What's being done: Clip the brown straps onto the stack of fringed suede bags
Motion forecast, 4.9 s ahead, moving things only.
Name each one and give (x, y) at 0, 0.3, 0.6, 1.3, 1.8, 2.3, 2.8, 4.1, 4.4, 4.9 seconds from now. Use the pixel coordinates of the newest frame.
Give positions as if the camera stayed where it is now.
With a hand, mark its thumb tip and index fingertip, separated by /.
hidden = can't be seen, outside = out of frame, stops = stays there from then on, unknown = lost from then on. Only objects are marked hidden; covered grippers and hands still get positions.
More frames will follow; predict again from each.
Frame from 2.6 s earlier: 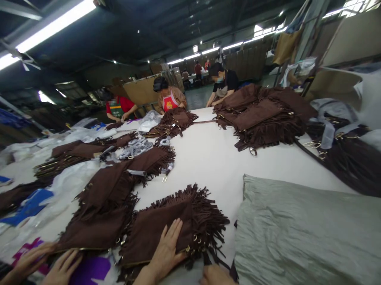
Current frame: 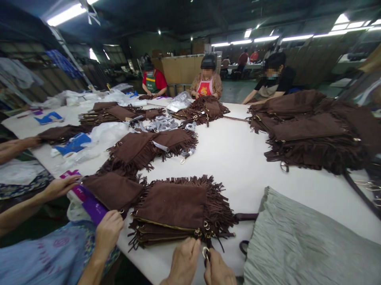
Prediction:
brown strap with gold clasp: (207, 256) (209, 250) (209, 250) (208, 243) (204, 224) (214, 204) (211, 185) stops
brown strap with gold clasp: hidden hidden hidden hidden hidden hidden hidden (226, 236) (218, 248) (214, 249)
left hand: (198, 238)/(200, 249) (202, 228)/(203, 221) (206, 222)/(203, 226) (201, 229)/(205, 226) (190, 213)/(189, 215) (205, 236)/(207, 227) (207, 231)/(208, 220) (236, 246)/(235, 248) (216, 241)/(217, 254) (210, 238)/(210, 248)
right hand: (211, 258)/(207, 251) (214, 245)/(212, 240) (216, 241)/(214, 237) (208, 224)/(206, 220) (208, 222)/(204, 215) (217, 215)/(214, 211) (215, 230)/(212, 225) (227, 239)/(224, 237) (220, 239)/(214, 243) unknown

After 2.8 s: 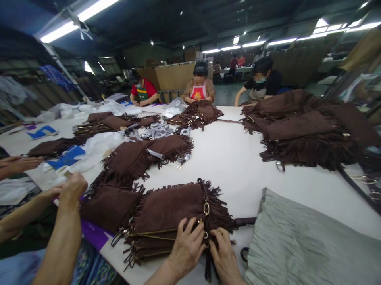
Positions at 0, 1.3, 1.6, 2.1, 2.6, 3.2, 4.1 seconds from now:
brown strap with gold clasp: hidden (225, 246) (216, 259) (213, 260) (209, 257) (205, 249) (207, 257)
left hand: (204, 241)/(205, 229) (234, 256)/(233, 259) (214, 252)/(216, 267) (209, 249)/(209, 260) (199, 239)/(204, 229) (203, 232)/(203, 244) (201, 238)/(202, 229)
right hand: (213, 240)/(210, 234) (225, 249)/(222, 247) (217, 249)/(212, 254) unknown

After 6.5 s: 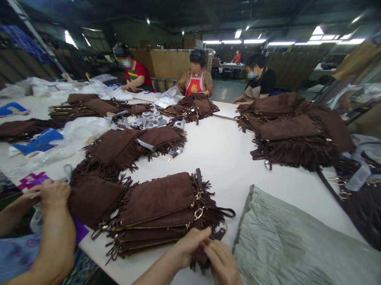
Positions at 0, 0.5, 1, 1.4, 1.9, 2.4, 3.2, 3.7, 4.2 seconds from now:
brown strap with gold clasp: (215, 237) (214, 255) (212, 260) (208, 258) (207, 263) (212, 253) (201, 239) (200, 243) (225, 235)
left hand: (211, 228)/(211, 246) (220, 259)/(223, 258) (209, 237)/(209, 242) (210, 238)/(207, 257) (207, 252)/(205, 264) (196, 232)/(199, 221) (196, 218)/(200, 223) (197, 217)/(198, 224) (197, 238)/(204, 224)
right hand: (210, 260)/(202, 253) (217, 236)/(212, 233) (209, 247)/(205, 243) (212, 255)/(208, 238) (207, 264)/(203, 252) (214, 255)/(209, 246) (207, 227)/(204, 217) (203, 224)/(201, 220) (205, 201)/(203, 201)

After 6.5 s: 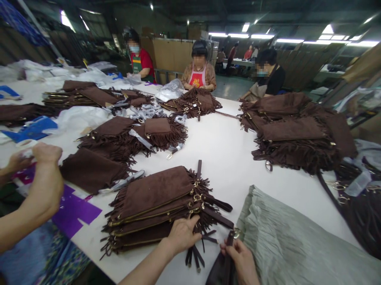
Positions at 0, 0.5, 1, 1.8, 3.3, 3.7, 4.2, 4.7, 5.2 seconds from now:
brown strap with gold clasp: (225, 257) (197, 260) (204, 251) (203, 238) (199, 233) (198, 234) (197, 214) (209, 185) (209, 185)
brown strap with gold clasp: hidden hidden hidden hidden hidden hidden hidden (223, 258) (215, 245)
left hand: (198, 233)/(199, 219) (202, 222)/(204, 230) (198, 230)/(203, 227) (194, 235)/(198, 225) (193, 229)/(198, 225) (195, 227)/(197, 225) (188, 251)/(200, 241) (190, 223)/(199, 218) (200, 215)/(202, 224)

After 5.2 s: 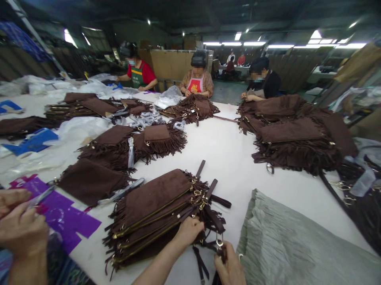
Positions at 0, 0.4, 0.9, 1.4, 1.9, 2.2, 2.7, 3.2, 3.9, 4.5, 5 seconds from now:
brown strap with gold clasp: (220, 256) (207, 258) (209, 262) (204, 249) (215, 242) (212, 242) (213, 242) (208, 235) (207, 242) (219, 205) (227, 207)
left hand: (203, 223)/(205, 233) (203, 229)/(203, 238) (207, 234)/(203, 237) (202, 232)/(199, 239) (202, 239)/(202, 224) (205, 238)/(204, 225) (206, 233)/(204, 223) (199, 229)/(203, 231) (201, 227)/(202, 231) (189, 235)/(201, 219) (195, 231)/(199, 232)
right hand: (220, 254)/(218, 247) (206, 258)/(202, 253) (203, 253)/(205, 256) (202, 244)/(199, 239) (216, 242)/(214, 244) (214, 241)/(211, 243) (214, 241)/(212, 242) (211, 230)/(209, 228) (209, 236)/(207, 236) (216, 205)/(216, 204) (232, 260)/(233, 262)

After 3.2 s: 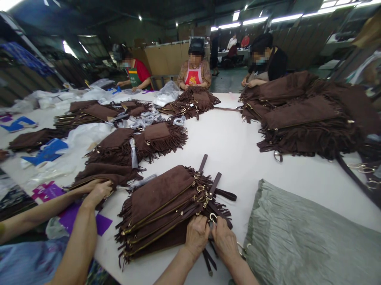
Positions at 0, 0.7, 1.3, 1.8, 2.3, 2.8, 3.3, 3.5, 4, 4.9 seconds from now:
brown strap with gold clasp: (213, 229) (212, 235) (221, 198) (230, 200) stops
brown strap with gold clasp: hidden hidden hidden (242, 254) (225, 242) (233, 256) (233, 259) (232, 263) (220, 236) (220, 236)
left hand: (203, 223)/(208, 225) (205, 221)/(207, 225) (193, 229)/(205, 213) (200, 225)/(204, 226) (206, 220)/(206, 230) (204, 230)/(203, 235) (203, 228)/(198, 231) (203, 228)/(199, 233) (206, 227)/(204, 224) (208, 224)/(208, 219)
right hand: (216, 223)/(214, 221) (214, 230)/(212, 229) (219, 199)/(218, 198) (240, 252)/(241, 254) (214, 232)/(215, 230) (205, 236)/(206, 232) (206, 240)/(202, 234) (206, 240)/(203, 237) (219, 234)/(216, 234) (219, 233)/(217, 234)

